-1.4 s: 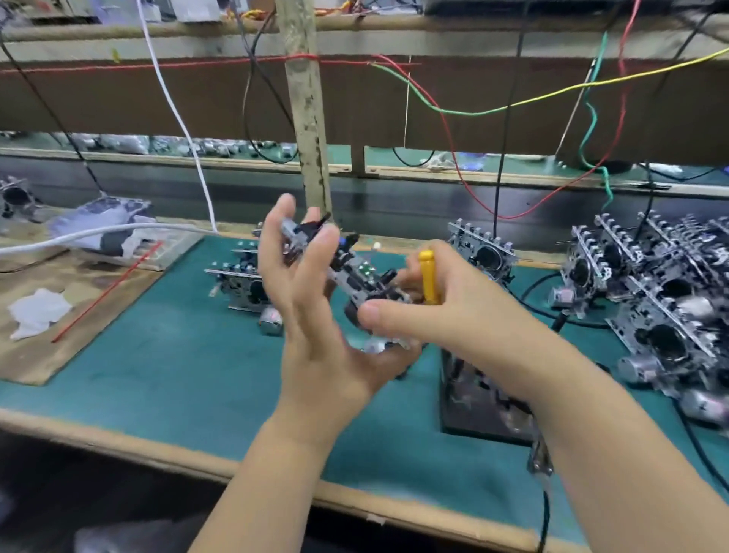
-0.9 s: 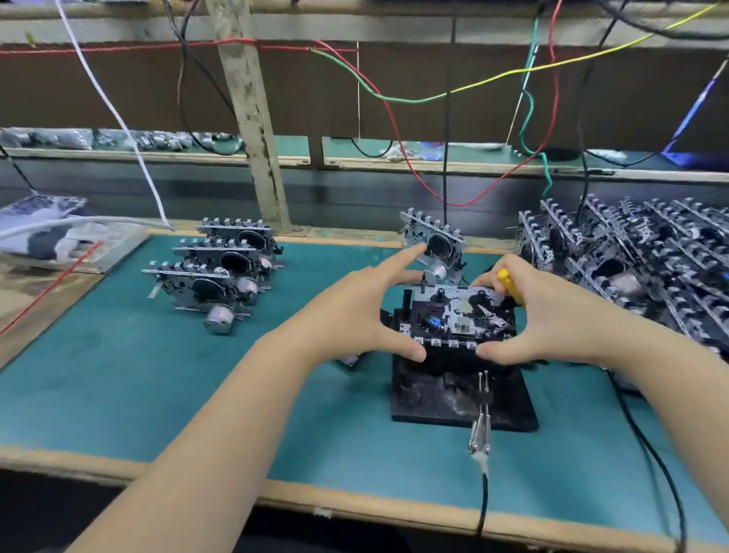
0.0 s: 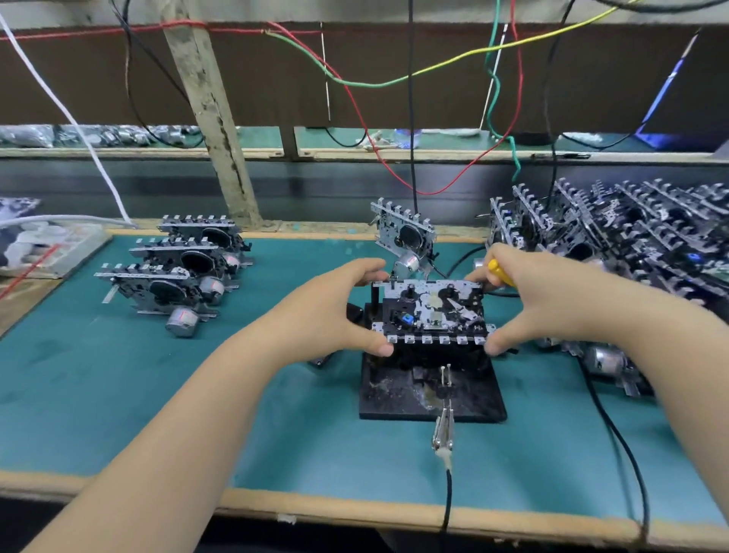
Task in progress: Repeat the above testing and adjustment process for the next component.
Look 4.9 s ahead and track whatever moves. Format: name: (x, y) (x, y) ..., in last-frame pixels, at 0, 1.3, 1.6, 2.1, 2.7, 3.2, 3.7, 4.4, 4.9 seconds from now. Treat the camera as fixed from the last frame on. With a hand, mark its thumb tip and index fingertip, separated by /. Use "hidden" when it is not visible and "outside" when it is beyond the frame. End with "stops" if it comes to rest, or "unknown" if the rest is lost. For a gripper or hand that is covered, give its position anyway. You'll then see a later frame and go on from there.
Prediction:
metal cassette deck mechanism: (431, 312) (440, 327) stops
black test cassette marked FE: (339, 337) (440, 291) (434, 293) (433, 285) (437, 278) (448, 282) (451, 288) stops
yellow-handled screwdriver: (499, 271) (521, 288) (520, 289) (524, 303) (532, 301) (512, 309) (506, 318) stops
metal test probe with black cable: (444, 431) (444, 431) (444, 431) (443, 377) (441, 370) stops
left hand: (390, 350)/(381, 260) (410, 337)/(438, 293) (435, 398)/(434, 307) (445, 375)/(437, 317) (446, 364)/(436, 304) (454, 372)/(443, 307) (456, 375)/(440, 304) (456, 376)/(442, 306) (455, 372)/(444, 310)
right hand: (480, 353)/(490, 289) (492, 298)/(510, 297) (486, 293)/(510, 298) (488, 309)/(510, 311) (503, 301)/(491, 302) (486, 294)/(475, 308) (486, 346)/(476, 310) (486, 346)/(479, 314) (469, 341)/(482, 315)

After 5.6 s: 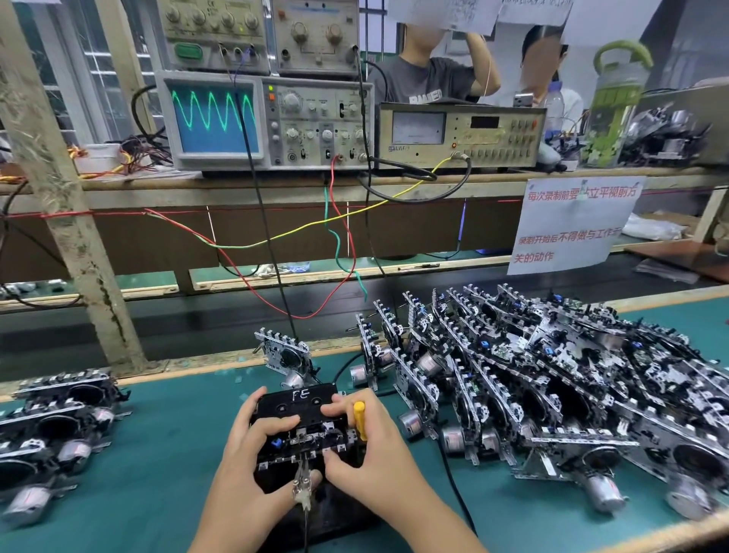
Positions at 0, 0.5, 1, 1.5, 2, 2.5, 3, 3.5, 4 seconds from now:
metal cassette deck mechanism: (303, 442) (304, 441) (304, 443) (300, 443) (316, 440) (295, 427) (296, 395) (444, 321) (618, 241)
black test cassette marked FE: (298, 407) (299, 406) (300, 406) (299, 406) (312, 406) (206, 434) (177, 486) stops
yellow-handled screwdriver: (360, 420) (360, 423) (359, 425) (353, 418) (356, 425) (342, 428) (344, 376) (508, 310) (665, 202)
metal test probe with black cable: (303, 483) (304, 482) (304, 482) (305, 506) (311, 551) stops
left hand: (320, 483)/(303, 420) (320, 483)/(302, 423) (319, 481)/(302, 419) (304, 487)/(301, 419) (318, 421)/(300, 388) (230, 437)/(196, 435) (278, 426)/(268, 386) (438, 318)/(425, 283) (609, 218)/(589, 214)
right hand: (329, 449)/(345, 422) (328, 453)/(342, 426) (326, 454)/(331, 421) (320, 446)/(328, 419) (316, 461)/(340, 431) (320, 463)/(325, 431) (306, 409)/(320, 390) (448, 341)/(484, 319) (610, 237)/(641, 219)

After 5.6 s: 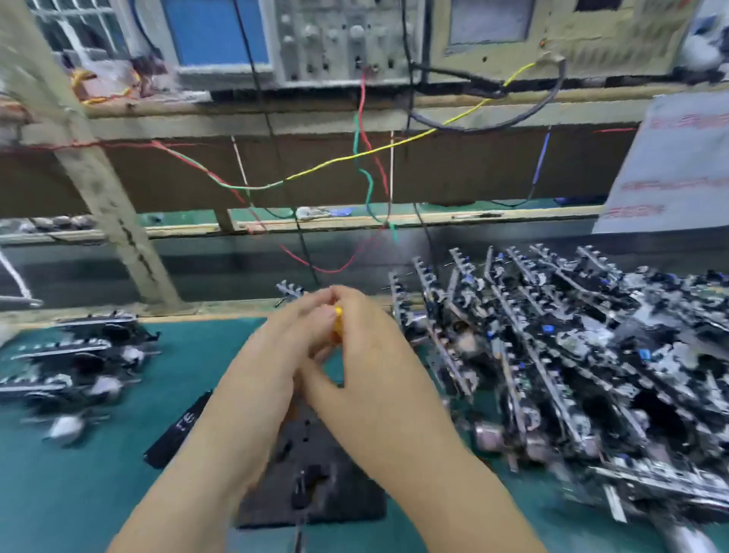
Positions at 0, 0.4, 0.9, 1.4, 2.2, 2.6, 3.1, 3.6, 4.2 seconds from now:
metal cassette deck mechanism: (46, 405) (46, 405) (34, 401) (43, 407) (291, 406) (299, 408) (302, 407) (306, 408) (318, 424)
black test cassette marked FE: (182, 431) (182, 431) (182, 431) (182, 431) (182, 431) (182, 431) (182, 431) (201, 419) (318, 378)
yellow-handled screwdriver: (338, 323) (214, 378) (216, 381) (191, 398) (343, 367) (348, 366) (357, 357) (366, 361) (369, 362)
left hand: (341, 304)/(359, 288) (108, 415)/(37, 379) (94, 385)/(25, 361) (111, 438)/(29, 402) (254, 449)/(250, 344) (258, 447)/(267, 339) (262, 449)/(272, 347) (200, 440)/(203, 388) (298, 402)/(317, 381)
right hand: (304, 342)/(310, 313) (170, 408)/(192, 400) (175, 406)/(195, 402) (90, 430)/(184, 408) (309, 449)/(334, 384) (325, 454)/(338, 378) (349, 440)/(350, 374) (347, 443)/(356, 372) (347, 442)/(361, 376)

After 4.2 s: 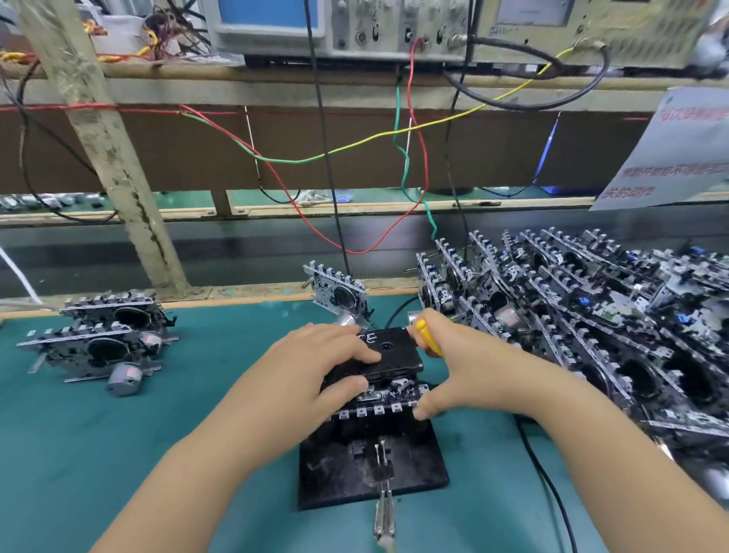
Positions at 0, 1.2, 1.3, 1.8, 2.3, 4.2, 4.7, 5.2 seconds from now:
metal cassette deck mechanism: (382, 397) (370, 394) (370, 395) (374, 398) (368, 397) (368, 400) (367, 400) (356, 400)
black test cassette marked FE: (374, 353) (374, 347) (372, 348) (365, 356) (359, 360) (368, 355) (367, 353) (349, 355)
yellow-handled screwdriver: (427, 335) (439, 354) (439, 354) (440, 357) (443, 363) (437, 379) (447, 357) (410, 332)
metal test probe with black cable: (385, 515) (385, 515) (385, 515) (385, 515) (379, 448) (373, 446) stops
left hand: (367, 375)/(382, 354) (353, 419)/(386, 364) (352, 418)/(386, 362) (394, 496)/(381, 373) (391, 440)/(374, 380) (415, 465)/(387, 380) (392, 439)/(372, 376) (385, 441)/(369, 375)
right hand: (410, 413)/(421, 349) (407, 357)/(429, 365) (407, 357)/(427, 365) (405, 364)/(424, 368) (409, 372)/(425, 373) (400, 392)/(403, 377) (403, 369)/(415, 356) (379, 341)/(383, 335)

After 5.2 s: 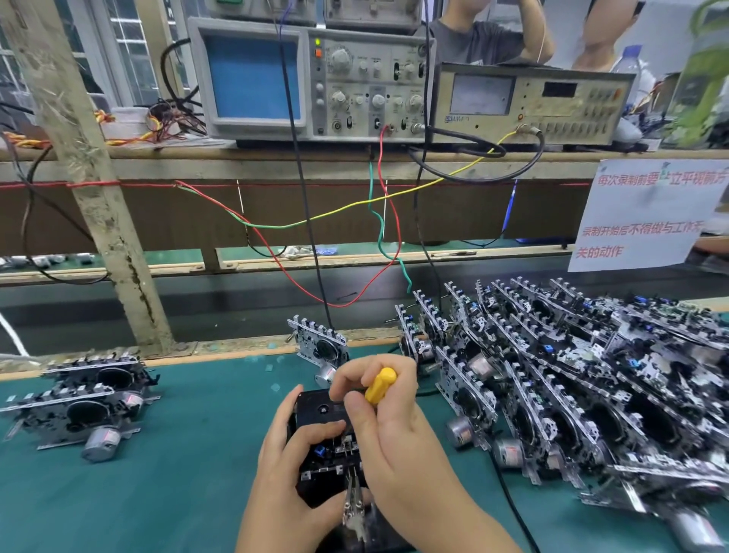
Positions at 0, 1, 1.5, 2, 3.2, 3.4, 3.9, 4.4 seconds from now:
black test cassette marked FE: (325, 410) (335, 410) stops
yellow-handled screwdriver: (379, 387) (390, 401) (383, 424) (393, 427) stops
right hand: (352, 396)/(353, 391) (364, 410)/(358, 410) (370, 419)/(359, 423) (365, 436)/(371, 424) (365, 425)/(375, 423) (365, 430)/(377, 424) (363, 439)/(373, 429) (366, 445)/(373, 436)

